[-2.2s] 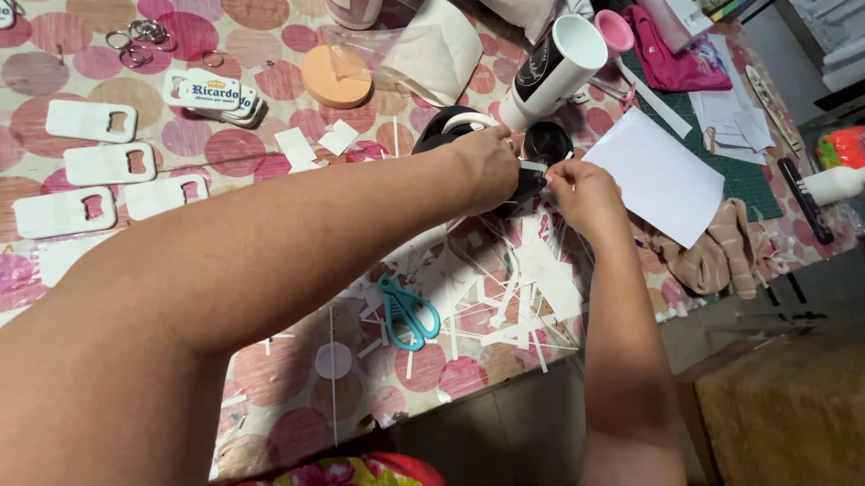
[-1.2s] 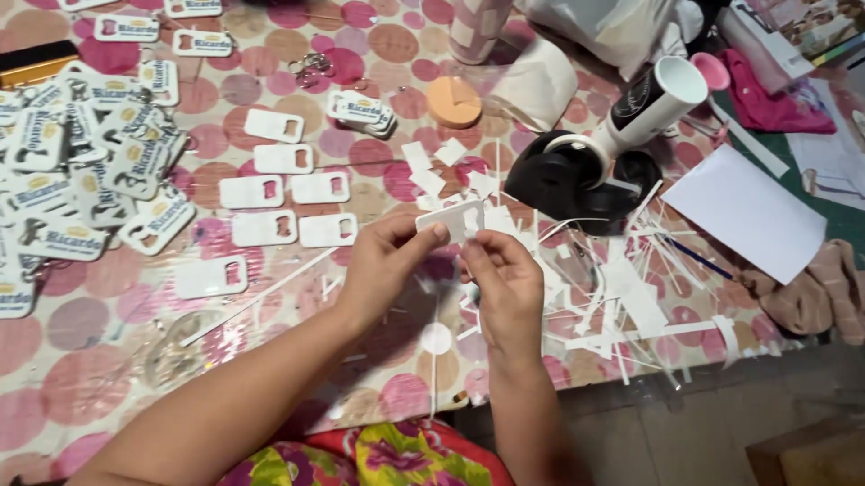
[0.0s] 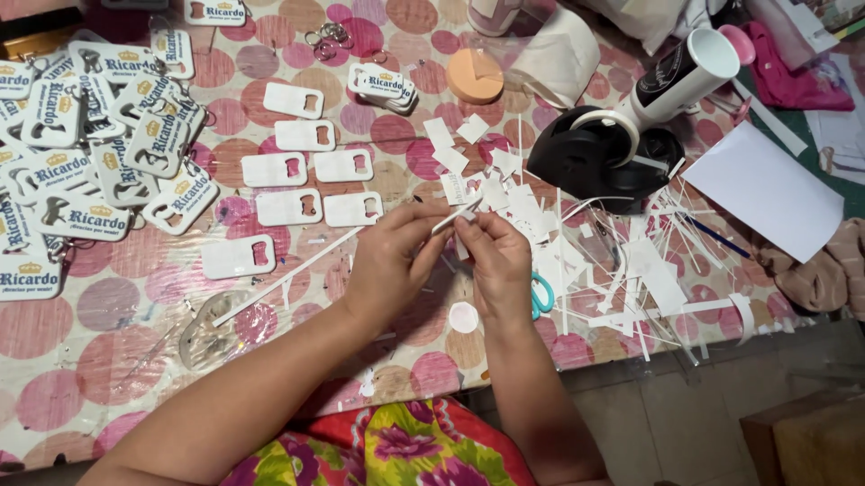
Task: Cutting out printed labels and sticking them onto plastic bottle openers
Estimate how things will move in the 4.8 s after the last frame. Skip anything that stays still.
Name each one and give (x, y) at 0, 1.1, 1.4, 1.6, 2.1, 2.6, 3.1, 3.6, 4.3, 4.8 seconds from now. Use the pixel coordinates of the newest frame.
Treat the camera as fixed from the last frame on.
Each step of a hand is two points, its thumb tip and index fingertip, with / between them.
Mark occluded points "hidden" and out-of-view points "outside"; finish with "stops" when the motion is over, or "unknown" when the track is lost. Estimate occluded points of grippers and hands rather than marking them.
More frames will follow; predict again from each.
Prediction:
white bottle opener: (456, 216) (491, 290) (490, 285) (477, 294) (488, 308) (444, 320) (396, 300) (329, 325) stops
white bottle opener: (238, 257) (238, 257) (238, 257) (238, 257) (238, 257) (238, 257) (238, 267) (240, 263) (255, 336) (254, 356)
white bottle opener: (353, 209) (353, 209) (353, 209) (353, 209) (353, 209) (353, 209) (353, 209) (353, 209) (354, 220) (408, 326)
left hand: (447, 230)/(453, 223) (481, 288)/(487, 291) (482, 288)/(483, 293) (481, 291)/(480, 297) (472, 314)/(474, 316) (432, 324)/(439, 315) (223, 300)/(224, 248) (217, 295)/(226, 246) (223, 358)/(237, 341) (217, 377)/(230, 355)
right hand: (460, 216)/(461, 220) (492, 309)/(495, 305) (487, 303)/(489, 284) (474, 327)/(478, 279) (481, 314)/(485, 308) (457, 325)/(452, 311) (416, 306)/(409, 287) (354, 322)/(345, 292) (384, 238)/(380, 212) (437, 346)/(427, 311)

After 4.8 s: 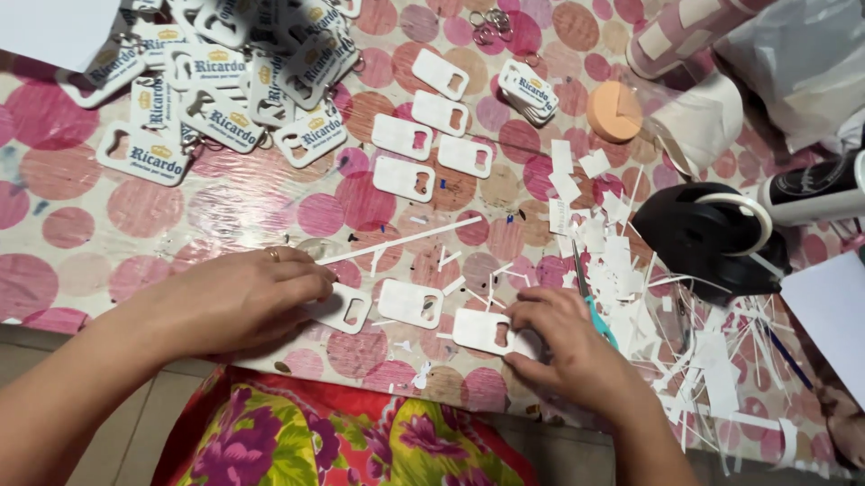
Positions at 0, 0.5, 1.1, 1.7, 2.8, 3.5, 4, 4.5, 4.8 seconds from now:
white bottle opener: (465, 157) (466, 153) (469, 161) (412, 183) (479, 331) (474, 319) hidden hidden hidden
white bottle opener: (401, 136) (401, 136) (401, 136) (411, 141) (348, 311) (341, 309) (425, 309) (427, 301) (433, 300)
left hand: (310, 317)/(327, 300) (391, 203)/(403, 174) (386, 194)/(408, 149) (371, 149)/(427, 123) (334, 324)/(362, 282) (324, 336)/(344, 295) (403, 331)/(430, 303) (421, 311)/(446, 290) (432, 314)/(457, 298)
right hand: (509, 363)/(509, 325) (480, 201)/(485, 150) (484, 196)/(497, 152) (430, 217)/(436, 171) (459, 353)/(471, 296) (475, 340)/(475, 333) (504, 298)/(548, 261) (456, 138)/(482, 97) (467, 137)/(481, 100)

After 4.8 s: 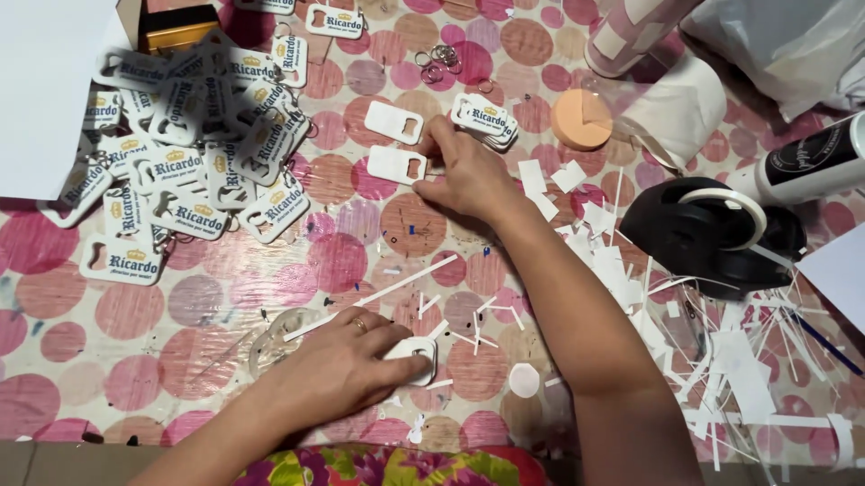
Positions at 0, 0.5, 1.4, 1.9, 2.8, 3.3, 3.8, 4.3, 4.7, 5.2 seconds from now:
white bottle opener: (397, 165) (397, 127) (392, 376) (391, 373) (399, 303) (411, 324) (413, 333) (413, 336) (367, 326) (279, 349)
small stack of printed bottle openers: (484, 120) (484, 120) (484, 120) (484, 120) (484, 120) (479, 119) (505, 83) (537, 61) (543, 73) (543, 73)
left hand: (406, 377)/(427, 358) (395, 384)/(417, 359) (357, 432)/(352, 335) (370, 418)/(370, 337) (410, 288)/(368, 246) (428, 316)/(419, 281) (439, 335)/(430, 289) (439, 338)/(430, 292) (387, 327)/(382, 278) (284, 345)/(293, 301)
right hand: (421, 187)/(428, 149) (414, 149)/(425, 106) (408, 408)/(410, 356) (398, 396)/(388, 349) (385, 341)/(411, 299) (475, 154)/(484, 99) (496, 103)/(504, 88) (527, 71)/(550, 49) (569, 351)/(562, 316) (533, 394)/(529, 369)

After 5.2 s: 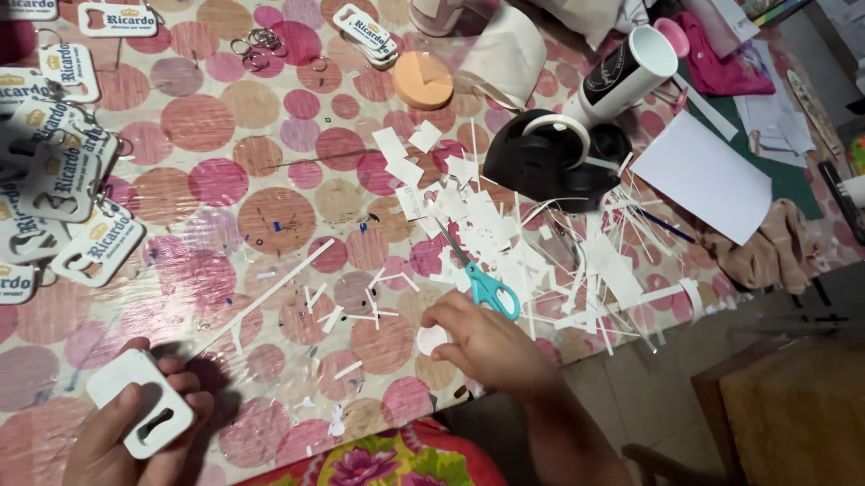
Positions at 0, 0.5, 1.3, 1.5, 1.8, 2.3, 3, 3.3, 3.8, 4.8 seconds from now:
white bottle opener: (141, 402) (125, 426) outside outside outside outside outside (66, 483) (88, 464) (104, 446)
teal scissors: (484, 282) (484, 282) (484, 282) (484, 282) (484, 282) (484, 282) (484, 282) (484, 282) (484, 282) (649, 304)
long white paper strip: (268, 294) (268, 294) (278, 320) (312, 302) (312, 302) (312, 302) (312, 302) (312, 302) hidden hidden
left hand: (138, 395)/(143, 345) (116, 429)/(119, 369) outside outside outside/(25, 427) outside/(17, 451) outside/(53, 432) outside/(52, 421) (75, 464)/(75, 400) (100, 448)/(93, 389)
right hand: (435, 351)/(427, 329) (539, 269)/(554, 231) (401, 259)/(403, 269) (355, 418)/(298, 368) (297, 392)/(311, 295) (192, 386)/(179, 305) (337, 315)/(357, 240) (295, 329)/(278, 273) (378, 235)/(398, 180) (645, 291)/(659, 276)

